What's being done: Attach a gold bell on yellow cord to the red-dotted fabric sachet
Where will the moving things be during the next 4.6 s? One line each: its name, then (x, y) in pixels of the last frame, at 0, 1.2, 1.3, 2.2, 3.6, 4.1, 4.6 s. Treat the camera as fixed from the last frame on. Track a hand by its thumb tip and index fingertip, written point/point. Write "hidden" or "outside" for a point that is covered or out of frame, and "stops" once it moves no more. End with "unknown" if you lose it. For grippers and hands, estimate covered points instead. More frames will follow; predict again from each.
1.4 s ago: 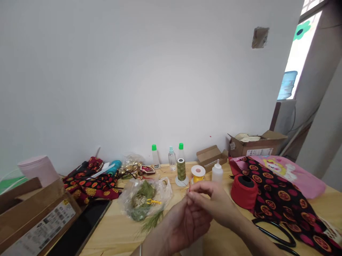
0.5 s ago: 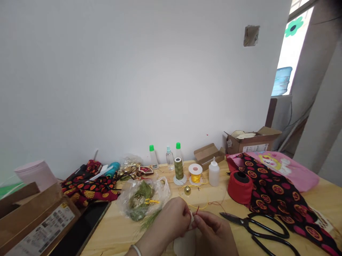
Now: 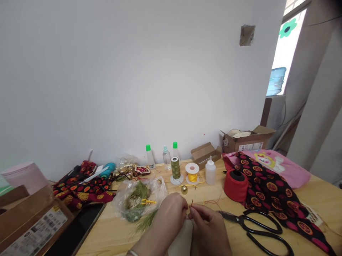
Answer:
white-backed fabric sachet: (183, 238) (182, 233) (182, 232) (188, 234) (192, 231) (195, 236) (216, 241)
thin red cord: (191, 206) (184, 206) (184, 206) hidden (190, 202) (198, 196) (202, 198)
left hand: (183, 210)/(188, 217) (178, 205)/(183, 212) (178, 205)/(183, 211) (183, 202)/(183, 205) (191, 206)/(192, 208) (195, 217)/(193, 218) (206, 228)/(209, 220)
right hand: (191, 209)/(186, 209) (189, 205)/(187, 214) (189, 204)/(187, 213) (187, 205)/(177, 201) (194, 188)/(194, 193) (208, 170)/(209, 173) (198, 161)/(199, 163)

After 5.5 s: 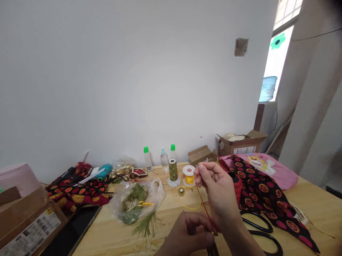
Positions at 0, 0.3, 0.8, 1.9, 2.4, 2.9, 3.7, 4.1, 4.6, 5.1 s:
white-backed fabric sachet: (212, 249) (208, 248) (202, 246) (181, 224) (180, 230) (178, 226) (170, 199) stops
thin red cord: (204, 204) (201, 204) (194, 197) (199, 218) (195, 233) (190, 246) (179, 205) (180, 211) (180, 204) (177, 209)
left hand: (215, 238)/(218, 235) (209, 232)/(212, 232) (205, 225)/(209, 227) (191, 240)/(193, 251) outside (178, 232)/(184, 235) (174, 205)/(178, 209) (174, 203)/(178, 205) (177, 204)/(181, 207) (177, 207)/(178, 211)
right hand: (200, 166)/(200, 167) (199, 165)/(198, 167) (196, 162)/(196, 163) (201, 198)/(201, 201) unknown

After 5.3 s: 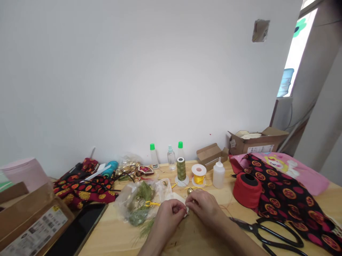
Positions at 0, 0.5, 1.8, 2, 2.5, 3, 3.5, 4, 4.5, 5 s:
white-backed fabric sachet: (178, 200) (180, 208) (180, 203) stops
left hand: (185, 209)/(186, 213) (185, 210)/(187, 211) (188, 211)/(189, 219) (189, 212)/(190, 218) (187, 215)/(188, 218) (185, 212)/(186, 215) (184, 214)/(187, 218) (187, 213)/(186, 218) (187, 213)/(187, 221) (187, 214)/(190, 225)
right hand: (190, 203)/(188, 206) (186, 206)/(188, 209) (188, 201)/(193, 202) (188, 199)/(193, 201) (189, 195)/(191, 195) (190, 213)/(187, 213) (193, 215)/(189, 216) (196, 214)/(190, 215) (192, 216)/(191, 219) (192, 216)/(189, 218)

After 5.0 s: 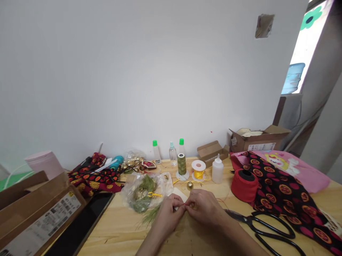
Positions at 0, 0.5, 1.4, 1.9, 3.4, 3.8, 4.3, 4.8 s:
thin red cord: (185, 204) (188, 206) (191, 205) (193, 198) stops
left hand: (186, 204)/(188, 214) (182, 204)/(183, 207) (180, 205)/(188, 206) (181, 206)/(191, 210) (183, 207)/(187, 210) (184, 208)/(192, 211) (184, 209)/(191, 211) (183, 210)/(192, 214)
right hand: (190, 206)/(187, 208) (193, 206)/(191, 207) (201, 209)/(195, 211) (200, 203)/(197, 204) (202, 205)/(198, 206) stops

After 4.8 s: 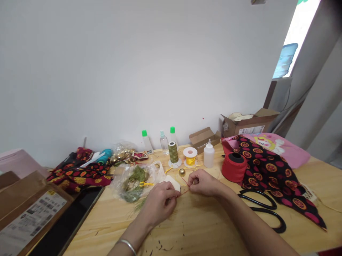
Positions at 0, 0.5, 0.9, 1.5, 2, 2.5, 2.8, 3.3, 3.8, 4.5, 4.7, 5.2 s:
thin red cord: (185, 184) (186, 184) (188, 185) (189, 186) (187, 180) (184, 184) (184, 180) (184, 179) (186, 179) (185, 176) (185, 176) (187, 181)
left hand: (174, 196)/(183, 199) (181, 195)/(183, 200) (180, 195)/(182, 202) (180, 197)/(183, 199) (179, 195)/(183, 197) (176, 195)/(180, 197) (177, 195)/(182, 194) (178, 194)/(182, 195) (176, 194)/(180, 197) (187, 171)/(190, 170) (185, 171)/(187, 176) (184, 175)/(186, 170)
right hand: (194, 188)/(190, 191) (194, 188)/(190, 191) (197, 189)/(194, 190) (200, 180)/(199, 180) (191, 173)/(193, 173) (186, 177)/(188, 177) (189, 169)/(191, 170) (192, 163)/(193, 164) (192, 166)/(194, 166) (183, 174)/(181, 176) (183, 175)/(181, 182) (188, 164)/(186, 167)

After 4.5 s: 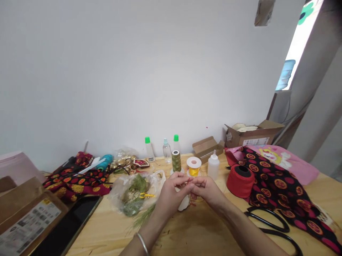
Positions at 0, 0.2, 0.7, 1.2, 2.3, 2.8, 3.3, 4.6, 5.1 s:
thin red cord: (191, 189) (191, 189) (193, 194) (195, 192) (194, 191) (193, 192) (194, 196) (184, 190) (210, 202)
gold bell: (185, 184) (185, 184) (184, 184) (178, 175) (167, 173) (147, 168) (155, 171) (178, 180) (193, 193)
left hand: (193, 184)/(196, 183) (190, 184)/(192, 189) (188, 187)/(190, 182) (179, 176)/(177, 169) (165, 173)/(166, 169) (142, 169)/(144, 162) (152, 169)/(154, 164) (176, 183)/(175, 172) (194, 199)/(191, 183)
right hand: (188, 187)/(187, 189) (188, 188)/(186, 195) (194, 176)/(192, 179) (193, 177)/(192, 178) (193, 179)/(193, 181) (195, 179)/(194, 181) (192, 186)/(193, 187) (183, 198)/(182, 200) (206, 208)/(205, 210)

